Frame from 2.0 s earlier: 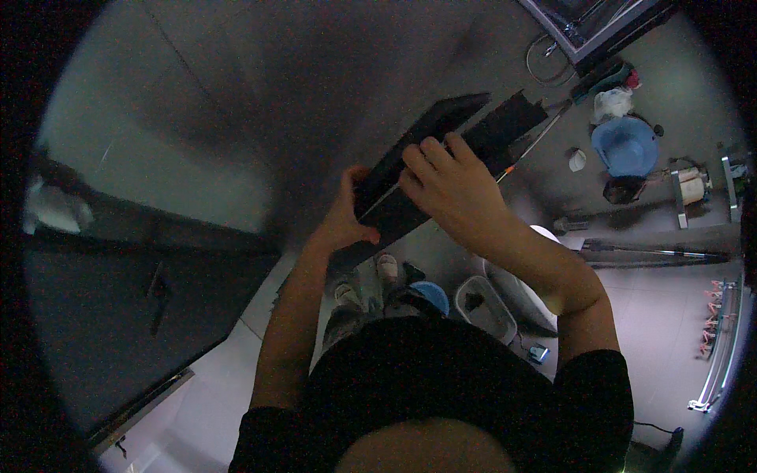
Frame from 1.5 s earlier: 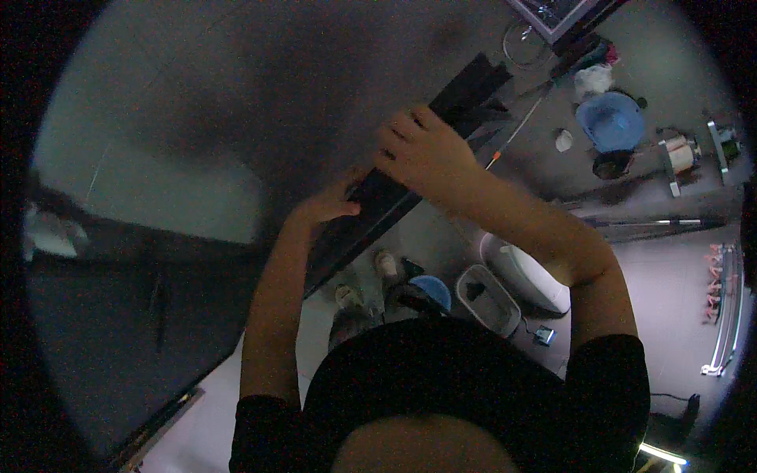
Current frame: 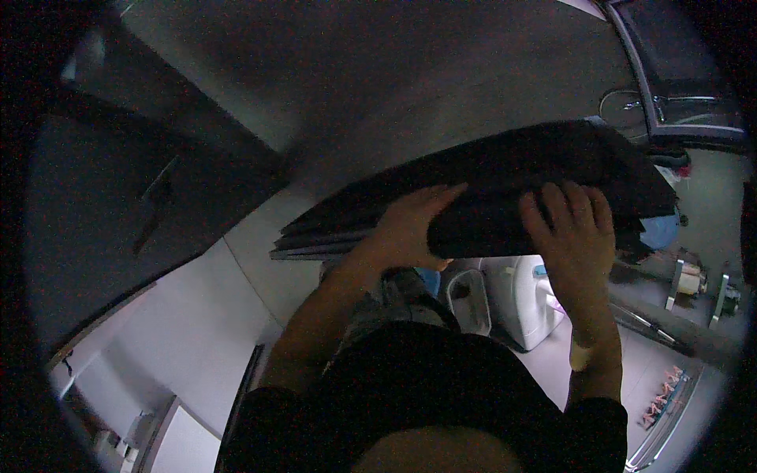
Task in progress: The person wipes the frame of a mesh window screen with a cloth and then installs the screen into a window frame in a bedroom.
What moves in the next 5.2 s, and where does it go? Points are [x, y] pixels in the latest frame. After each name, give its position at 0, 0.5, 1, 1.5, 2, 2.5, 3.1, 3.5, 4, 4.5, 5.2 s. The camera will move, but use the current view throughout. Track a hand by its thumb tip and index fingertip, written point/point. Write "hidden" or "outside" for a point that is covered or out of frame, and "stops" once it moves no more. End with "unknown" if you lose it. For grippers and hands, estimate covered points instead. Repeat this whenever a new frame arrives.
stack of dark mesh window screens: [485, 201] [474, 200] [482, 202] [484, 202] [478, 129] [447, 103] [455, 121] [460, 128] [461, 124] [463, 132] [462, 131]
left hand: [444, 260]/[463, 186] [440, 262]/[460, 187] [438, 265]/[455, 189] [432, 256]/[444, 187] [360, 213]/[349, 163] [317, 195]/[301, 153] [333, 185]/[319, 144] [356, 187]/[345, 146] [362, 190]/[350, 137] [365, 190]/[352, 135] [362, 189]/[343, 130]
right hand: [545, 226]/[537, 198] [541, 230]/[530, 197] [538, 231]/[526, 200] [520, 223]/[511, 197] [393, 140]/[388, 108] [337, 95]/[298, 58] [368, 103]/[383, 73] [365, 120]/[362, 89] [389, 123]/[387, 111] [400, 127]/[395, 114] [400, 129]/[396, 110]

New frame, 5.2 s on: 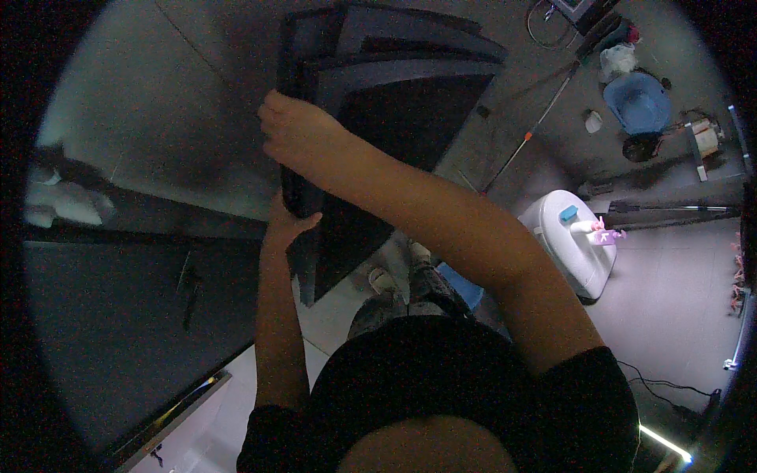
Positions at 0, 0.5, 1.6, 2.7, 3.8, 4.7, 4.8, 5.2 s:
stack of dark mesh window screens: [367, 124] [365, 132] [346, 195] [343, 195] [346, 186] [396, 148] [393, 147] [381, 156]
left hand: [319, 216]/[287, 178] [322, 217]/[296, 181] [321, 218]/[292, 180] [320, 218]/[294, 181] [336, 225]/[309, 179] [420, 217]/[389, 159] [416, 216]/[385, 156] [379, 225]/[357, 167]
right hand: [296, 152]/[288, 140] [297, 149]/[289, 146] [288, 149]/[281, 144] [310, 158]/[278, 141] [314, 160]/[291, 150] [457, 128]/[427, 109] [452, 128]/[421, 109] [396, 150]/[368, 130]

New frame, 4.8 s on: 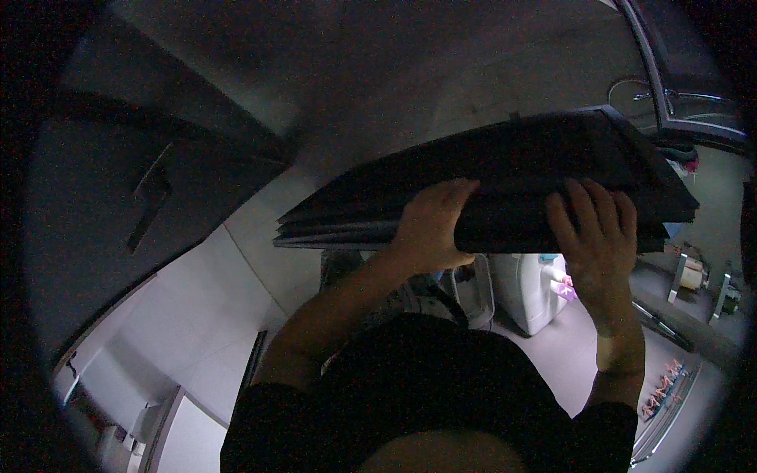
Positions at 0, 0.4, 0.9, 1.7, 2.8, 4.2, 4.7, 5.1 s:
stack of dark mesh window screens: [497, 189] [476, 187] [476, 149] [402, 141] [350, 187] [289, 202] [279, 194] [261, 198]
left hand: [470, 249]/[473, 181] [434, 243]/[442, 177] [369, 240]/[365, 174] [286, 237]/[258, 195] [254, 255]/[226, 218] [235, 289]/[217, 252] [239, 283]/[214, 248] [233, 279]/[201, 251]
right hand: [568, 227]/[561, 197] [518, 218]/[508, 185] [420, 218]/[403, 185] [286, 242]/[256, 217] [414, 262]/[357, 187] [294, 279]/[256, 218] [281, 289]/[237, 246] [271, 279]/[220, 240]

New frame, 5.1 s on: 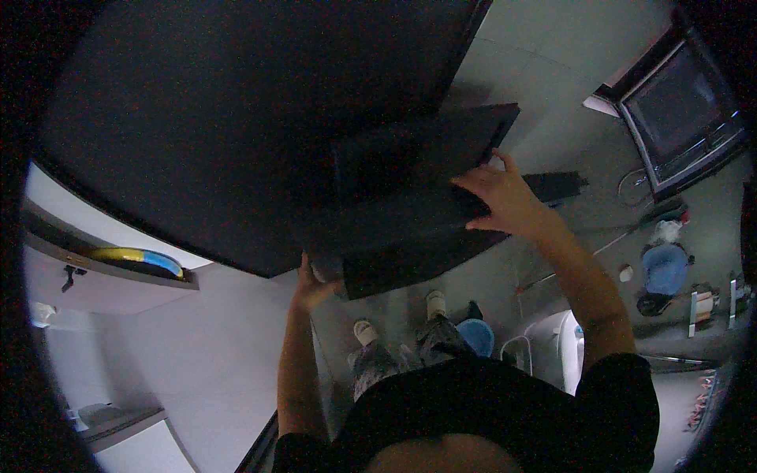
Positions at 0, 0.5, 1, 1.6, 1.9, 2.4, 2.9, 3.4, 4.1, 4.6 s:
stack of dark mesh window screens: [408, 213] [404, 204] [409, 212] [411, 209] [419, 201] [435, 207] [437, 212] [453, 216] stops
left hand: [340, 284]/[310, 250] [322, 279]/[290, 253] [321, 229]/[291, 205] [306, 210]/[290, 192] [301, 214]/[286, 195] [289, 218]/[274, 207] [282, 216]/[263, 207] [364, 239]/[348, 227] [514, 295]/[508, 299] [530, 314]/[517, 325]
right hand: [473, 226]/[459, 180] [454, 187]/[443, 144] [433, 175]/[431, 128] [433, 184]/[431, 142] [442, 208]/[448, 166] [500, 296]/[510, 279] [503, 313]/[505, 305] [497, 301]/[493, 295] [493, 350]/[487, 349] [499, 412]/[493, 410]

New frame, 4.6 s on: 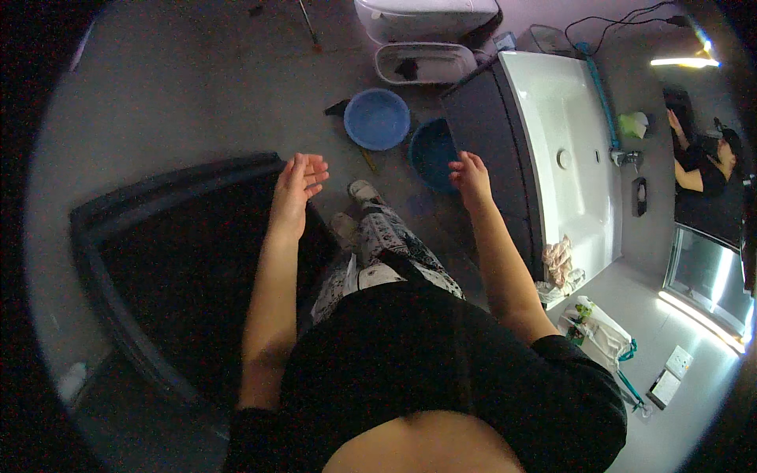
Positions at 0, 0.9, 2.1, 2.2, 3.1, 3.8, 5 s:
dark red cloth: [407, 69] [407, 69] [407, 69] [407, 69] [407, 69] [404, 73] [382, 63]
left hand: [297, 152]/[319, 159] [364, 132]/[360, 124] [222, 234]/[232, 216] [222, 245]/[232, 226] [318, 113]/[331, 111] [330, 102]/[344, 98] [380, 56]/[384, 56]
right hand: [464, 152]/[459, 152] [472, 170]/[479, 166] [405, 139]/[399, 140] [402, 135]/[395, 137] [394, 95]/[394, 98] [399, 86]/[404, 83] [382, 57]/[389, 56]

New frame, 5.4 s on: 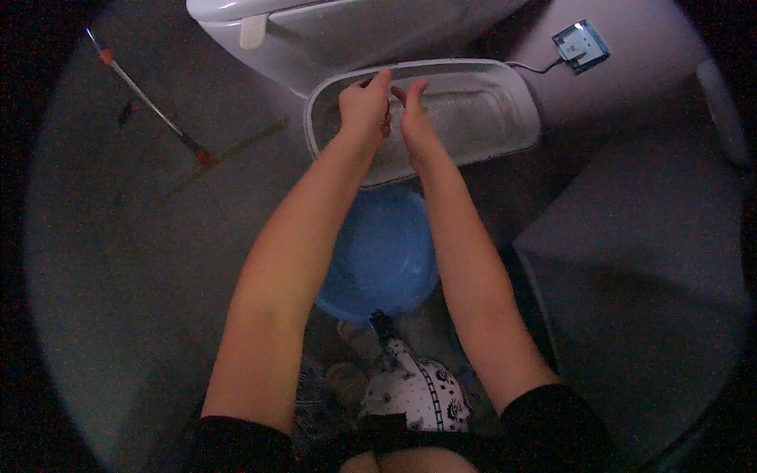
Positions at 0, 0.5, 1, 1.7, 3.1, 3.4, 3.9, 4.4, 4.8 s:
dark red cloth: [388, 116] [380, 119] [122, 241] hidden hidden hidden hidden hidden hidden
left hand: [390, 71]/[389, 86] [364, 96]/[376, 91] [88, 306]/[87, 267] unknown
right hand: [418, 80]/[390, 87] [386, 118]/[394, 101] [281, 142]/[275, 137] unknown

